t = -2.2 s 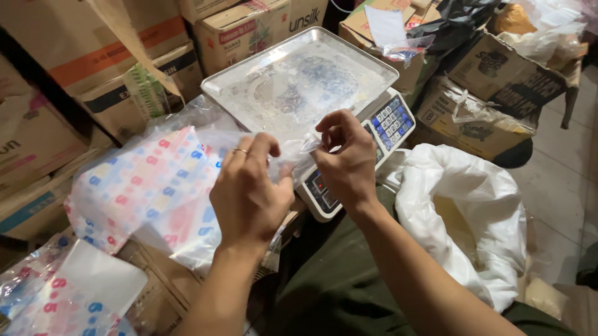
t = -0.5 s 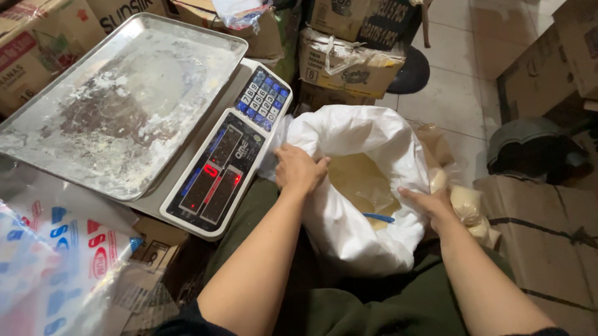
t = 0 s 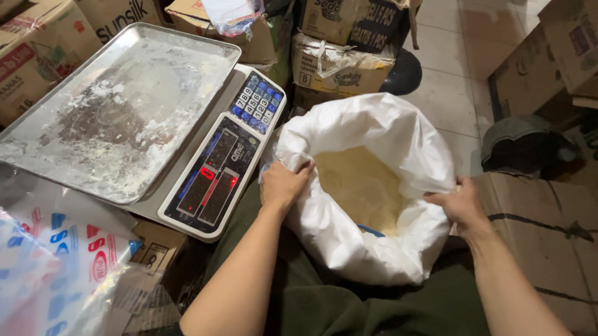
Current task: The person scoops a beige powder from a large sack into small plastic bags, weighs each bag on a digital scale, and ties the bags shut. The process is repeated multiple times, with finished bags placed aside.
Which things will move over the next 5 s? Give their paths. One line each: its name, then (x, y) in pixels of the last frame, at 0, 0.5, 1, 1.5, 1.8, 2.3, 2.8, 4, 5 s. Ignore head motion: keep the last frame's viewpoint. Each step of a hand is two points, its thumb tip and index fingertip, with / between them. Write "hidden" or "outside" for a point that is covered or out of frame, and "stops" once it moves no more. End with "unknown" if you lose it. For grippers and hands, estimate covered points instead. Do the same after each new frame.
small clear plastic bag: (267, 166) (270, 155) (272, 142) (318, 120) (295, 124) (263, 131) (234, 136) (272, 90) (347, 179)
large white sack of powder: (363, 189) (377, 176) (383, 182) (400, 185) (380, 181) (349, 188) (341, 199) (359, 186) (354, 191)
blue plastic spoon: (370, 231) (370, 231) (370, 231) (370, 231) (370, 231) (349, 231) (340, 231) (360, 222) (360, 222)
left hand: (313, 165)/(288, 173) (312, 160)/(278, 172) (319, 135)/(306, 150) (396, 110)/(388, 122) (334, 108)/(335, 114) (287, 153)/(275, 152) (268, 183)/(229, 157) (271, 118)/(267, 113) (332, 190)/(331, 179)
right hand: (425, 196)/(448, 177) (447, 172)/(470, 132) (448, 185)/(480, 156) (439, 200)/(466, 187) (441, 202)/(478, 188) (344, 228)/(348, 216) (343, 286)/(338, 286) (342, 161)/(380, 147) (332, 151)/(344, 151)

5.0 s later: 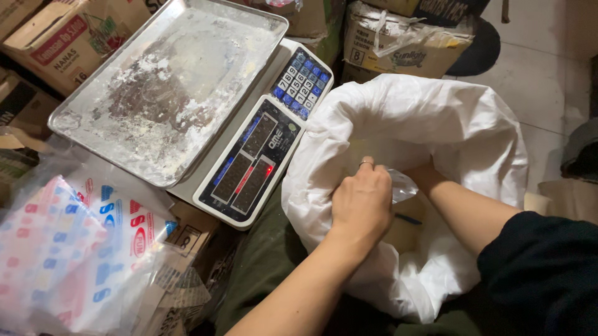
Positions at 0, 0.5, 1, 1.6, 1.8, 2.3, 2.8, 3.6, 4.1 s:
small clear plastic bag: (398, 185) (401, 210) (395, 242) (407, 248) (411, 267) (398, 239) (414, 213) (420, 231) (407, 240)
clear plastic scoop: hidden hidden hidden (389, 166) (388, 168) (418, 171) (493, 179) (504, 184) (478, 187)
left hand: (378, 194)/(378, 182) (378, 209)/(378, 201) (370, 245)/(377, 241) (369, 258)/(379, 261) (376, 270)/(382, 266) (368, 249)/(372, 224) (432, 214)/(412, 211) (440, 223)/(432, 198) (429, 227)/(426, 193)
right hand: (381, 143)/(394, 142) (361, 169)/(368, 167) (356, 171)/(359, 168) (393, 174)/(389, 171) (406, 180)/(399, 175) (449, 196)/(436, 180) (555, 184)/(539, 150) (504, 166)/(558, 128) (448, 169)/(519, 101)

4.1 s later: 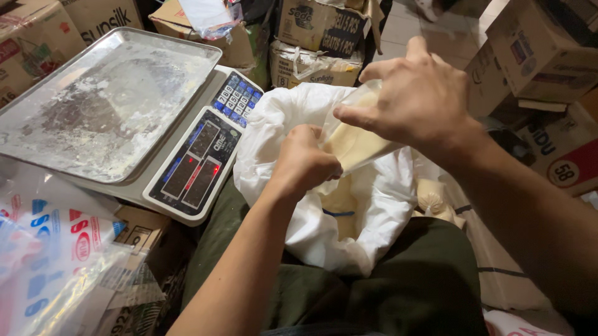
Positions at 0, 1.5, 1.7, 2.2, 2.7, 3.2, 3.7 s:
small clear plastic bag: (327, 185) (310, 174) (305, 168) (301, 169) (298, 134) (274, 71) (143, 2)
clear plastic scoop: (360, 133) (340, 119) (362, 102) hidden hidden hidden hidden
left hand: (338, 168)/(334, 150) (319, 164)/(312, 135) (306, 169)/(291, 134) (290, 164)/(286, 133) (292, 99)/(297, 76) (249, 1)/outside outside
right hand: (337, 119)/(370, 77) (318, 119)/(338, 63) (348, 103)/(373, 52) (334, 184)/(333, 127) (328, 176)/(336, 168) (270, 16)/(261, 1) outside

